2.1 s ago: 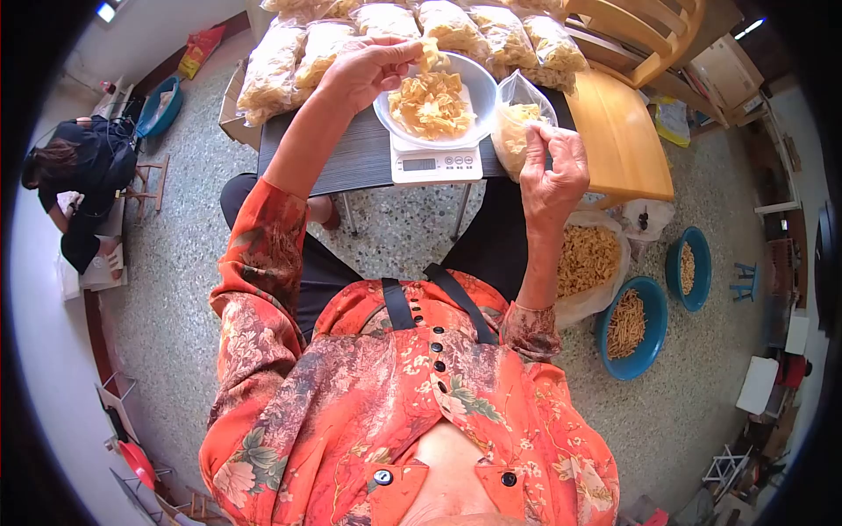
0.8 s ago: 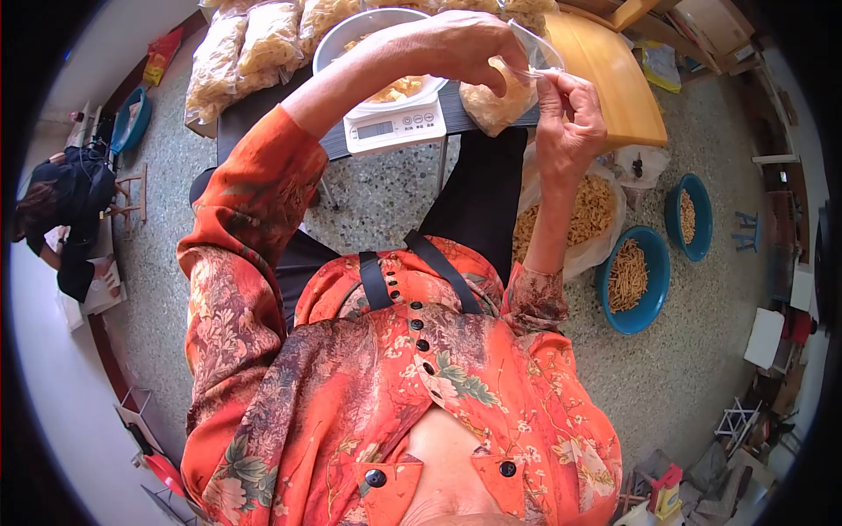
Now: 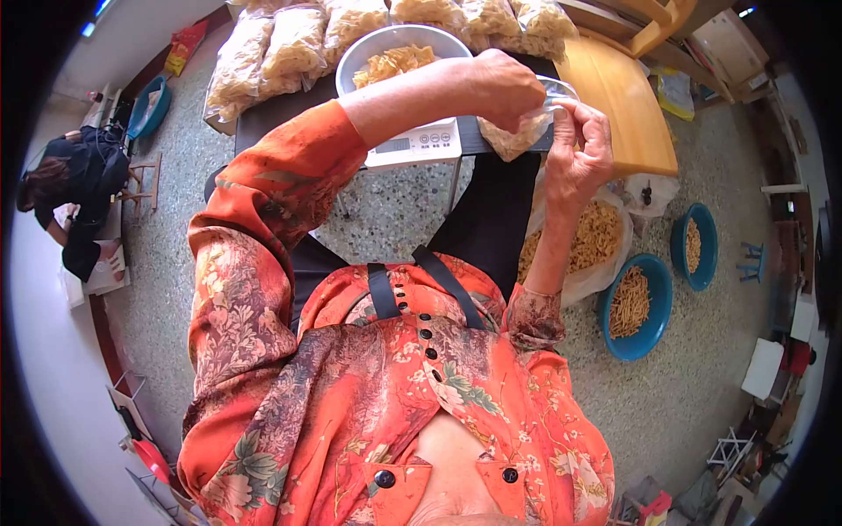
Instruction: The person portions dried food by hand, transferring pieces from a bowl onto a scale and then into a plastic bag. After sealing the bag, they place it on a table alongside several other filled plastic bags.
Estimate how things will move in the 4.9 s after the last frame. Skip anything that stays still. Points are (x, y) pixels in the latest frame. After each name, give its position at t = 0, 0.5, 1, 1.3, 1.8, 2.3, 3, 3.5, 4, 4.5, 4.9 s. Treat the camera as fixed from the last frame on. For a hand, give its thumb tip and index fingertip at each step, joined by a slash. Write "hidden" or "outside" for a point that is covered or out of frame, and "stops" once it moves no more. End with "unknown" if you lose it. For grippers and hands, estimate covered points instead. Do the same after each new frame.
open clear plastic bag of dried food: (516, 131) (513, 108) (505, 102) (505, 101) (506, 106) (507, 106) (505, 106) (505, 117) (506, 106) stops
left hand: (508, 127)/(510, 108) (474, 39)/(474, 34) (416, 83)/(430, 76) (418, 85)/(427, 78) (415, 83)/(417, 77) (424, 47)/(425, 49) (510, 63)/(513, 52) (509, 79)/(526, 80) (445, 37)/(449, 32) (409, 78)/(419, 68) (417, 81)/(414, 80)
right hand: (557, 107)/(561, 106) (554, 93)/(558, 94) (536, 95)/(542, 99) (533, 95)/(537, 98) (534, 97)/(539, 100) (532, 99)/(538, 99) (519, 102)/(526, 96) (528, 104)/(534, 101) (533, 106)/(539, 108) unknown

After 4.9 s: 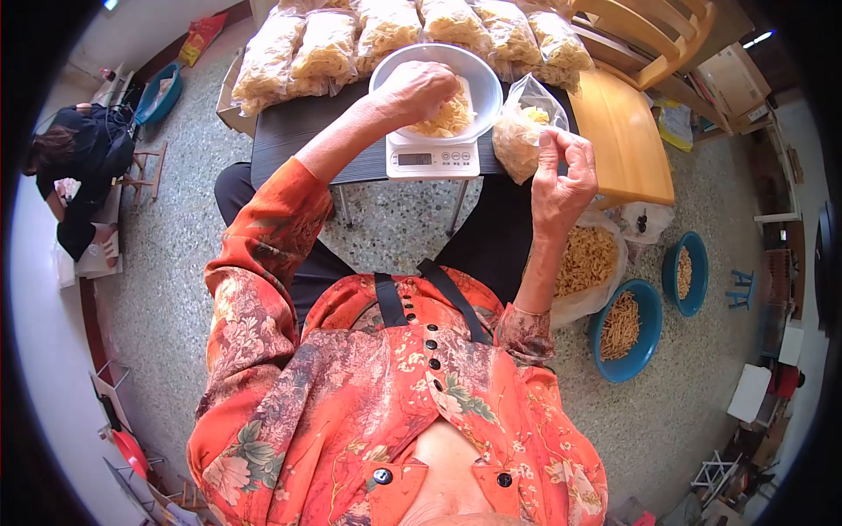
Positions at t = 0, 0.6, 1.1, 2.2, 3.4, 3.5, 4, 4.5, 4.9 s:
open clear plastic bag of dried food: (524, 131) (526, 130) (525, 127) (528, 152) (525, 141) (522, 142) (531, 136) stops
pinch of yellow dried food strips: hidden (443, 64) (473, 65) (545, 129) hidden hidden hidden hidden hidden
left hand: (440, 100)/(437, 99) (444, 66)/(442, 64) (473, 53)/(470, 55) (532, 120)/(532, 120) (527, 101)/(533, 86) (530, 101)/(530, 88) (499, 56)/(499, 56) (450, 97)/(461, 84) (448, 101)/(454, 94)

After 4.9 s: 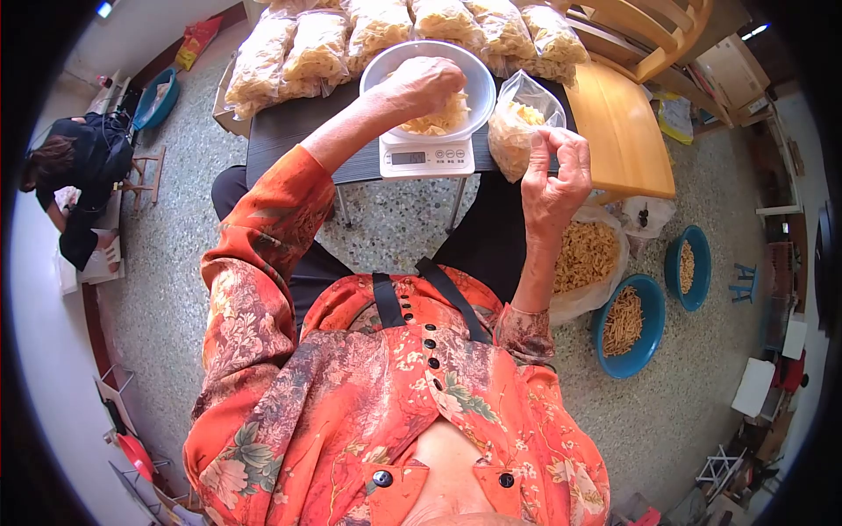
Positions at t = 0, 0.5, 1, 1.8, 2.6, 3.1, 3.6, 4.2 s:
open clear plastic bag of dried food: (520, 128) (520, 126) (520, 131) (520, 147) (519, 132) stops
pinch of yellow dried food strips: hidden (442, 61) (529, 84) (543, 127) hidden hidden hidden hidden
left hand: (442, 98)/(448, 91) (443, 58)/(442, 56) (525, 80)/(528, 79) (530, 121)/(532, 118) (482, 67)/(482, 63) (439, 128)/(465, 104) (447, 112)/(458, 104) (450, 97)/(450, 94)

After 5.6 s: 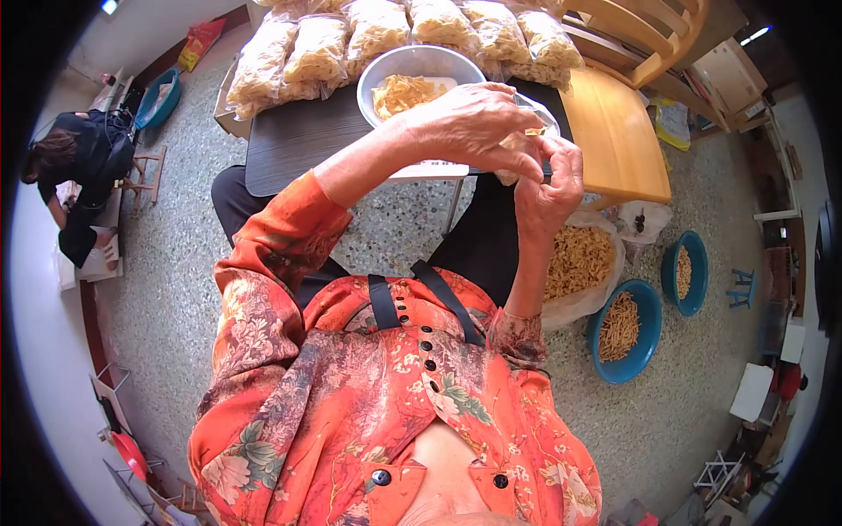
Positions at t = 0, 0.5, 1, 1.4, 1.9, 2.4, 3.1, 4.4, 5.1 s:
open clear plastic bag of dried food: (533, 125) (510, 133) (506, 133) (507, 133) (508, 134) (514, 144) (515, 135) (513, 133) (517, 145)
pinch of yellow dried food strips: hidden hidden hidden hidden (504, 102) (526, 122) hidden hidden hidden
pinch of yellow dried food strips: hidden hidden hidden hidden hidden hidden hidden (480, 59) (533, 123)
left hand: (528, 174)/(541, 126) (402, 77)/(405, 74) (407, 84)/(408, 81) (411, 74)/(408, 68) (505, 88)/(503, 85) (518, 133)/(530, 109) (451, 71)/(449, 68) (477, 54)/(477, 53) (530, 119)/(533, 111)

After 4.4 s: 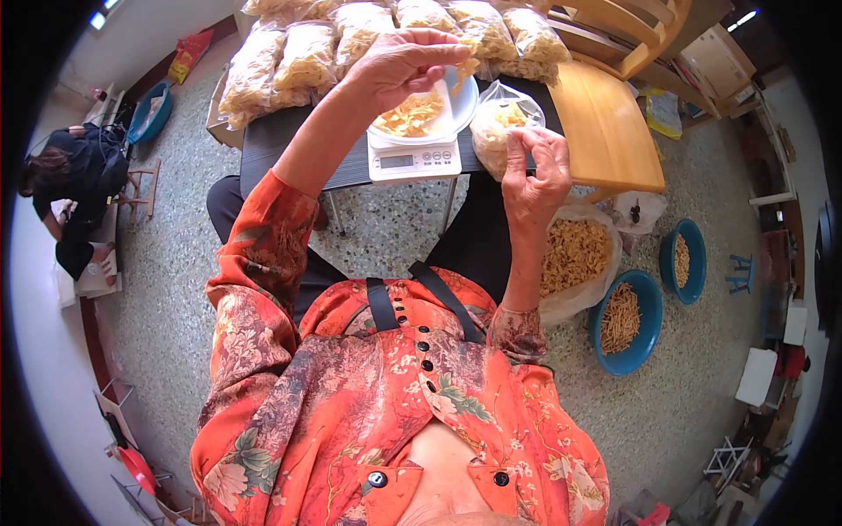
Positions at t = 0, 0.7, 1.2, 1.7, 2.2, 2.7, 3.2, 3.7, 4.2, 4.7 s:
open clear plastic bag of dried food: (501, 129) (506, 140) (522, 123) (504, 130) (499, 127) (500, 128) (500, 130) (504, 132) (517, 125) (505, 129)
pinch of yellow dried food strips: (466, 58) (521, 118) hidden hidden hidden hidden hidden hidden hidden hidden
pinch of yellow dried food strips: hidden hidden hidden hidden hidden (409, 80) (489, 78) hidden hidden hidden
left hand: (462, 52)/(462, 51) (518, 114)/(521, 107) (526, 159)/(524, 131) (410, 87)/(409, 79) (389, 100)/(396, 98) (402, 76)/(401, 74) (480, 77)/(479, 72) (500, 99)/(508, 88) (494, 151)/(520, 128) (439, 82)/(444, 74)

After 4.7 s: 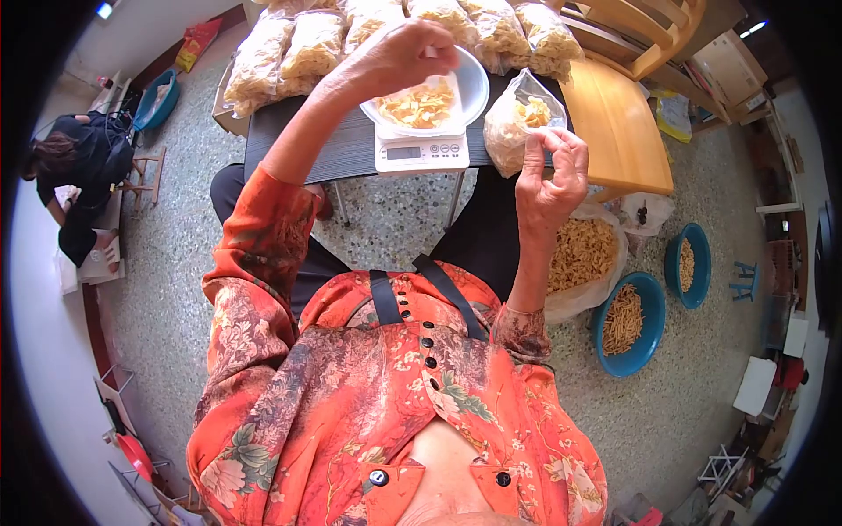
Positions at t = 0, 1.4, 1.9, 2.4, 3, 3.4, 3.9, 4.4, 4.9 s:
pinch of yellow dried food strips: hidden hidden hidden hidden hidden hidden (450, 82) (496, 103) (520, 102)
left hand: (450, 73)/(456, 65) (433, 100)/(428, 95) (451, 47)/(450, 51) (521, 82)/(518, 72) (416, 113)/(427, 94) (420, 103)/(420, 95) (439, 77)/(438, 74) (505, 95)/(500, 87) (515, 93)/(515, 88)

